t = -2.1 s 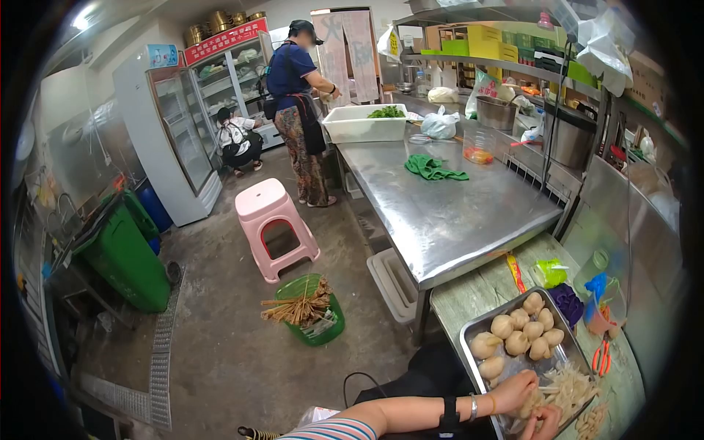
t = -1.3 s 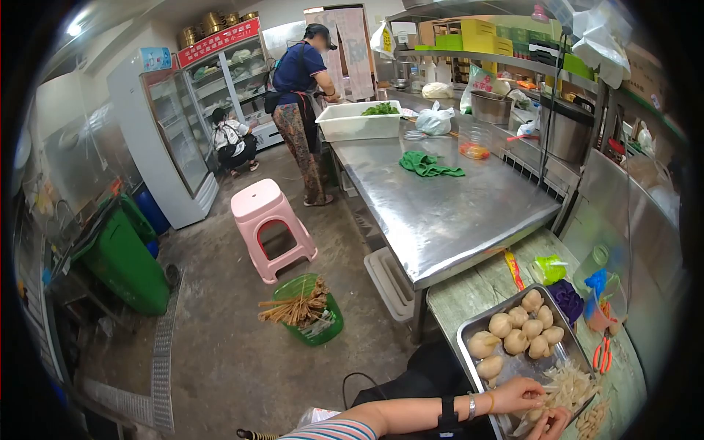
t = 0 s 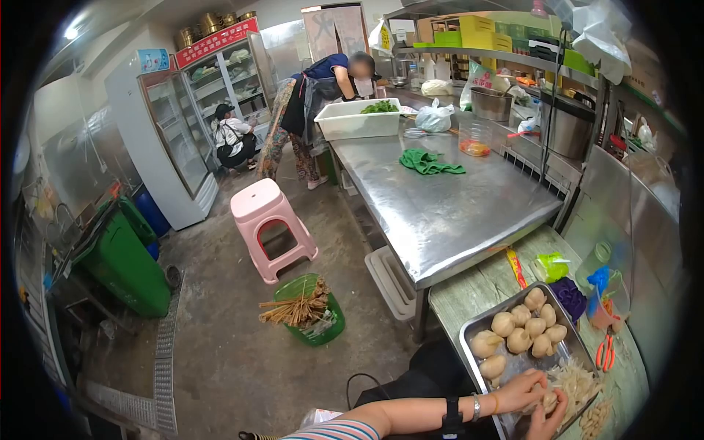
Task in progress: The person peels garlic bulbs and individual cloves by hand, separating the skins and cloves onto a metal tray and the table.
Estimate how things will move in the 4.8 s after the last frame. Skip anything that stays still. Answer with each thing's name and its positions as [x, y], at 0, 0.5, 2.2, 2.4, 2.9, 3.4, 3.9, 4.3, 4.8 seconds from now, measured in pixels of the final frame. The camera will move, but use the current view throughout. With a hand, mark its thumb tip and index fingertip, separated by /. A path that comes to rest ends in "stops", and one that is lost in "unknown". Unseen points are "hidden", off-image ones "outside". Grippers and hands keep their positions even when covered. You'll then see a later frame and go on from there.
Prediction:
left hand: [539, 388]/[542, 382] [541, 400]/[538, 397] unknown

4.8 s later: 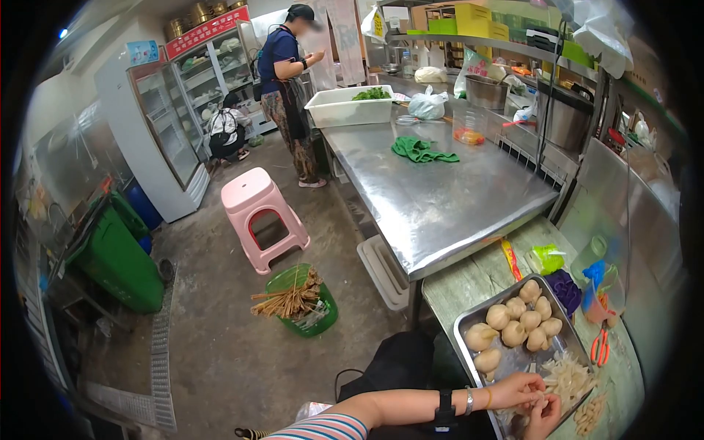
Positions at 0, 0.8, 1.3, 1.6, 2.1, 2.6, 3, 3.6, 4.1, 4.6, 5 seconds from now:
left hand: [539, 393]/[541, 390] [536, 396]/[537, 390] [536, 387]/[539, 385] [539, 397]/[535, 392] [540, 379]/[541, 373] [538, 397]/[532, 395] [538, 398]/[534, 392] [539, 364]/[535, 374] [538, 377]/[539, 376] [539, 393]/[537, 388] [536, 385]/[539, 382]
right hand: [541, 396]/[542, 398] [539, 400]/[541, 400] [545, 399]/[546, 400] [541, 397]/[542, 398] [531, 400]/[538, 396] [539, 397]/[547, 394] [533, 400]/[546, 392] [533, 404]/[535, 400] [533, 402]/[535, 399] [539, 397]/[544, 393] [525, 398]/[544, 387]

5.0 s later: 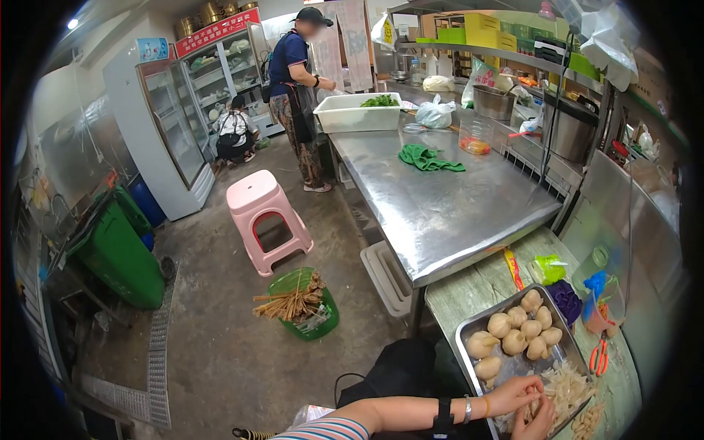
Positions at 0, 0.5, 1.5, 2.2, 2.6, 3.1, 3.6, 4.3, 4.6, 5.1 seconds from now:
left hand: [535, 393]/[538, 390] [536, 402]/[536, 398] [532, 419]/[527, 408] [535, 406]/[543, 386] [536, 408]/[536, 397] [537, 404]/[543, 394] [539, 394]/[537, 387] [536, 399]/[532, 397] [535, 402]/[533, 400] [540, 411]/[532, 409]
right hand: [524, 406]/[542, 395] [533, 405]/[544, 399] [549, 402]/[546, 406] [551, 402]/[549, 404] [525, 409]/[534, 408] [527, 411]/[535, 410] [530, 409]/[536, 406] [534, 409]/[535, 409] [532, 413]/[533, 416] [532, 413]/[534, 415]

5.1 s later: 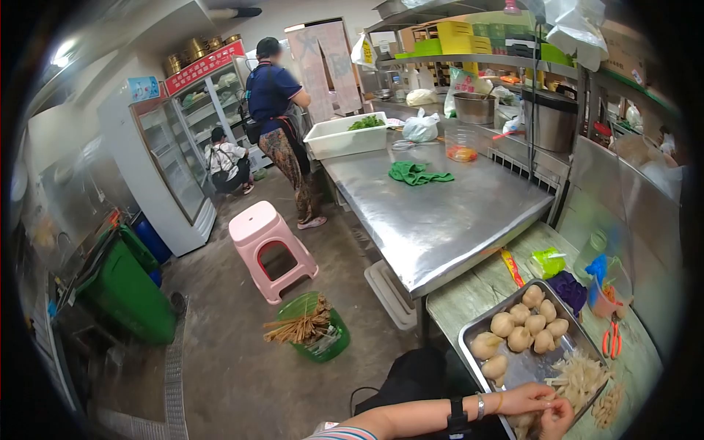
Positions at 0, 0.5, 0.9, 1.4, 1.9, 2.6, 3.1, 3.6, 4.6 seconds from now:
left hand: [553, 402]/[544, 402] [551, 392]/[546, 392] [551, 387]/[547, 388] [552, 386]/[550, 385] [540, 402]/[554, 394] [543, 412]/[548, 402] [550, 387]/[550, 386] [550, 381]/[553, 386] [550, 404]/[549, 402]
right hand: [547, 405]/[549, 407] [569, 394]/[572, 392] [553, 398]/[552, 395] [552, 402]/[556, 405] [556, 400]/[559, 403] [558, 397]/[571, 379] [548, 400]/[554, 390] [553, 398]/[552, 397] [558, 400]/[560, 404]

